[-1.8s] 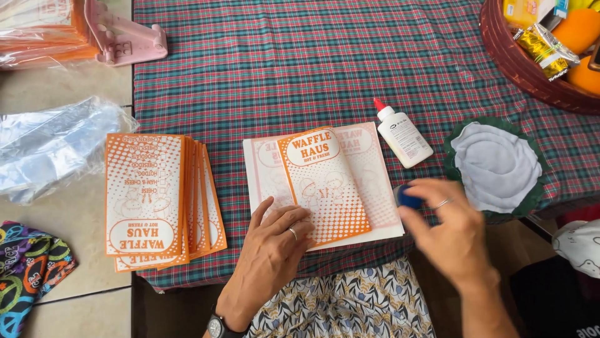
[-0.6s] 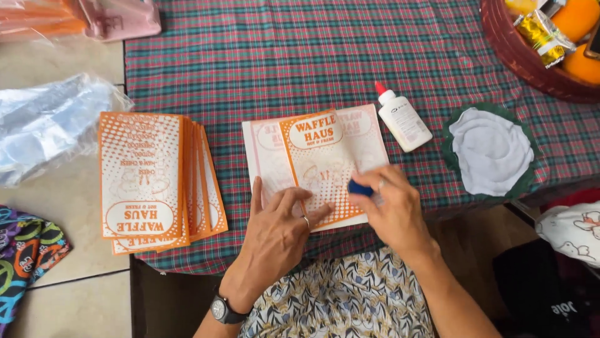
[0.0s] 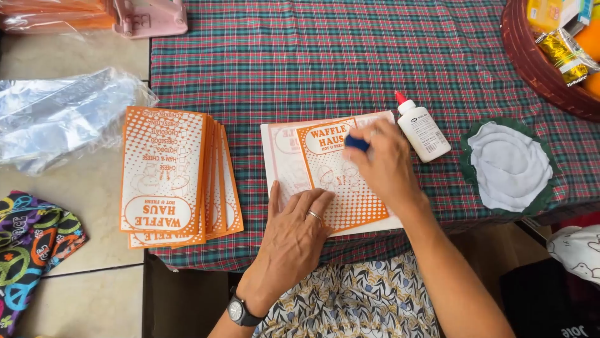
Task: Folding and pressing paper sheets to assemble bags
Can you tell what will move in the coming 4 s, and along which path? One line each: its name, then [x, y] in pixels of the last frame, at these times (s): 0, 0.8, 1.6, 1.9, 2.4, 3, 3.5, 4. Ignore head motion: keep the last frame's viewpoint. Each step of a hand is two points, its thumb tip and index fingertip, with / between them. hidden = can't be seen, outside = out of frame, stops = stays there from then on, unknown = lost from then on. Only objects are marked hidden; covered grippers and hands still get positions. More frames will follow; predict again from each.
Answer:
small round blue-lidded jar: [357, 143] [403, 207] [356, 150] [429, 198] [465, 184] stops
folded orange Waffle Haus paper bag: [342, 177] [347, 174] [343, 173] [346, 172] [339, 208] [169, 173] [168, 166] [168, 166]
printed Waffle Haus paper sheet: [333, 177] [333, 177] [333, 177] [333, 177] [333, 177] [333, 177] [333, 177] [344, 170]
left hand: [330, 223]/[331, 196] [330, 220]/[332, 192] [334, 220]/[334, 207] [333, 218]/[333, 205] [345, 248]/[349, 242] [188, 143]/[153, 145] [228, 166]/[132, 120] [294, 244]/[269, 198]
right hand: [343, 153]/[351, 133] [392, 219]/[399, 196] [343, 156]/[349, 139] [413, 204]/[423, 183] [455, 191]/[472, 173] [452, 186]/[472, 172] [425, 209]/[436, 181] [409, 225]/[420, 206]

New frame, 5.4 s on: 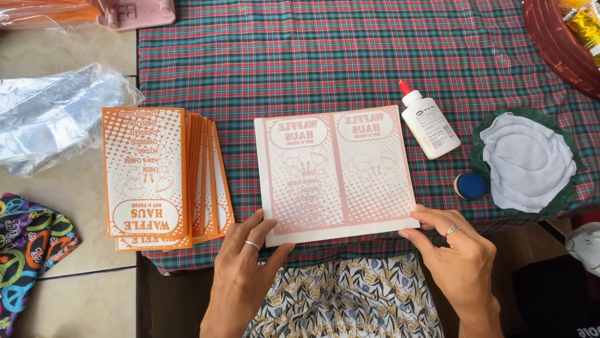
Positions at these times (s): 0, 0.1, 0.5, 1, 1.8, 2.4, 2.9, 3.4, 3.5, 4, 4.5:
left hand: [290, 247]/[272, 223] [289, 247]/[274, 221] [284, 248]/[266, 214] [285, 245]/[266, 211] [310, 198]/[263, 144] [352, 223]/[325, 166] [377, 231]/[379, 198] [282, 255]/[257, 214] [276, 257]/[259, 217] [280, 250]/[275, 235] [282, 247]/[274, 235]
right hand: [403, 229]/[413, 213] [403, 230]/[413, 214] [377, 188]/[386, 151] [305, 145]/[310, 119] [393, 161]/[408, 131] [399, 129]/[402, 104] [365, 127]/[380, 121] [413, 225]/[420, 180] [411, 245]/[418, 196] [402, 235]/[410, 213] [402, 239]/[408, 213]

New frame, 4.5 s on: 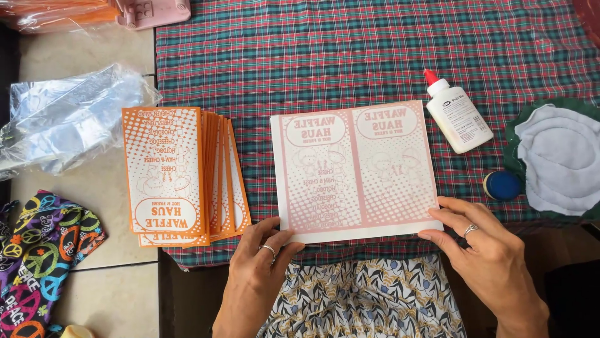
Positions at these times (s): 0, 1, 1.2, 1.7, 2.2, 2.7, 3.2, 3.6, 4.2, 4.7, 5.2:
right hand: [423, 238]/[430, 211] [430, 238]/[430, 214] [429, 235]/[431, 214] [430, 236]/[432, 217] [419, 237]/[430, 216] [388, 245]/[396, 214] [366, 233]/[368, 222] [364, 239]/[369, 225] [362, 234]/[369, 225] [364, 233]/[366, 226] [364, 228]/[368, 225]

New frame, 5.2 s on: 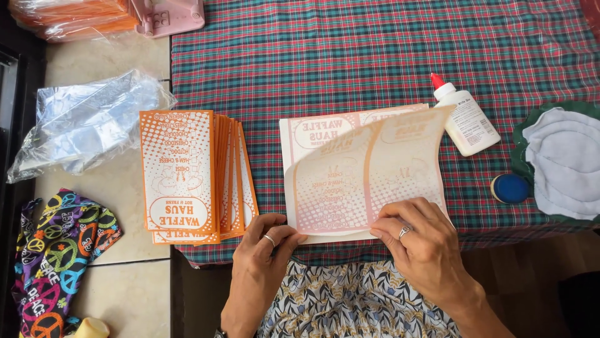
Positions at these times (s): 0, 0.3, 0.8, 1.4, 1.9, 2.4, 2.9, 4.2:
printed Waffle Haus paper sheet: [367, 171] [366, 182] [376, 182] [378, 172] [365, 170] [363, 165] stops
left hand: [299, 236]/[295, 230] [299, 229]/[293, 227] [299, 228]/[292, 227] [298, 226]/[291, 230] [312, 231]/[297, 234] [315, 258]/[319, 230] [360, 279]/[353, 224] [360, 277]/[381, 218]
right hand: [371, 227]/[374, 224] [372, 224]/[377, 219] [373, 222]/[382, 215] [373, 223]/[377, 212] [372, 225]/[375, 217] [372, 225]/[377, 218] [387, 224]/[392, 222] [411, 218]/[422, 218]

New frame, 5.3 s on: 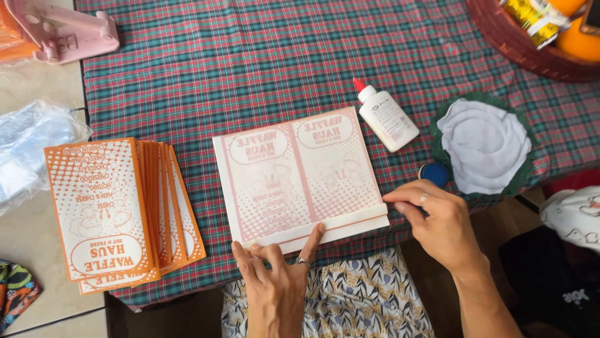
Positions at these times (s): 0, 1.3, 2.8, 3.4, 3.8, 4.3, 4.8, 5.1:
small round blue-lidded jar: [434, 176] [370, 218] [292, 239] [257, 252] [262, 249] [278, 264] [256, 253] [205, 258]
printed Waffle Haus paper sheet: [302, 176] [291, 183] [294, 180] [285, 187] [289, 182] [288, 183] [294, 180] [296, 177]
left hand: [268, 256]/[323, 223] [264, 274]/[282, 245] [294, 266]/[259, 240] [296, 278]/[262, 248] [291, 256]/[269, 248] [304, 269]/[283, 265] [283, 255]/[263, 250] [223, 244]/[209, 235]
right hand: [398, 202]/[387, 199] [359, 235]/[357, 221] [292, 263]/[291, 206] [279, 260]/[281, 238] [297, 247]/[291, 239] [297, 243]/[291, 237] [300, 244]/[296, 234] [301, 244]/[296, 235]

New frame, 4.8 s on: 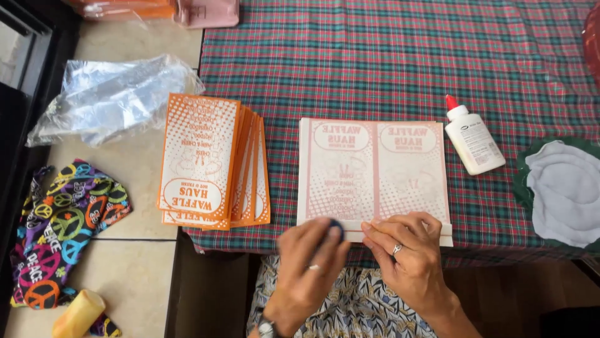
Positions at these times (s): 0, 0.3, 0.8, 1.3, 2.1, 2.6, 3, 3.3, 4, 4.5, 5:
small round blue-lidded jar: [332, 231] [278, 224] [273, 209] stops
printed Waffle Haus paper sheet: [375, 176] [374, 174] [378, 174] [376, 177] [368, 182] [363, 161] stops
left hand: [347, 243]/[335, 231] [290, 218]/[283, 206] [309, 234]/[315, 219] [310, 223]/[305, 230] [336, 243]/[344, 234] [375, 231]/[374, 222] [393, 240]/[378, 231] [408, 227]/[394, 235] [406, 222]/[394, 225] stops
right hand: [363, 238]/[363, 227] [363, 238]/[362, 228] [362, 240]/[364, 227] [357, 240]/[363, 229] [408, 219]/[402, 214] [421, 236]/[426, 228] [418, 237]/[422, 235] [416, 234]/[421, 230] [425, 228]/[428, 228] [424, 229]/[429, 230] [421, 230]/[429, 232]

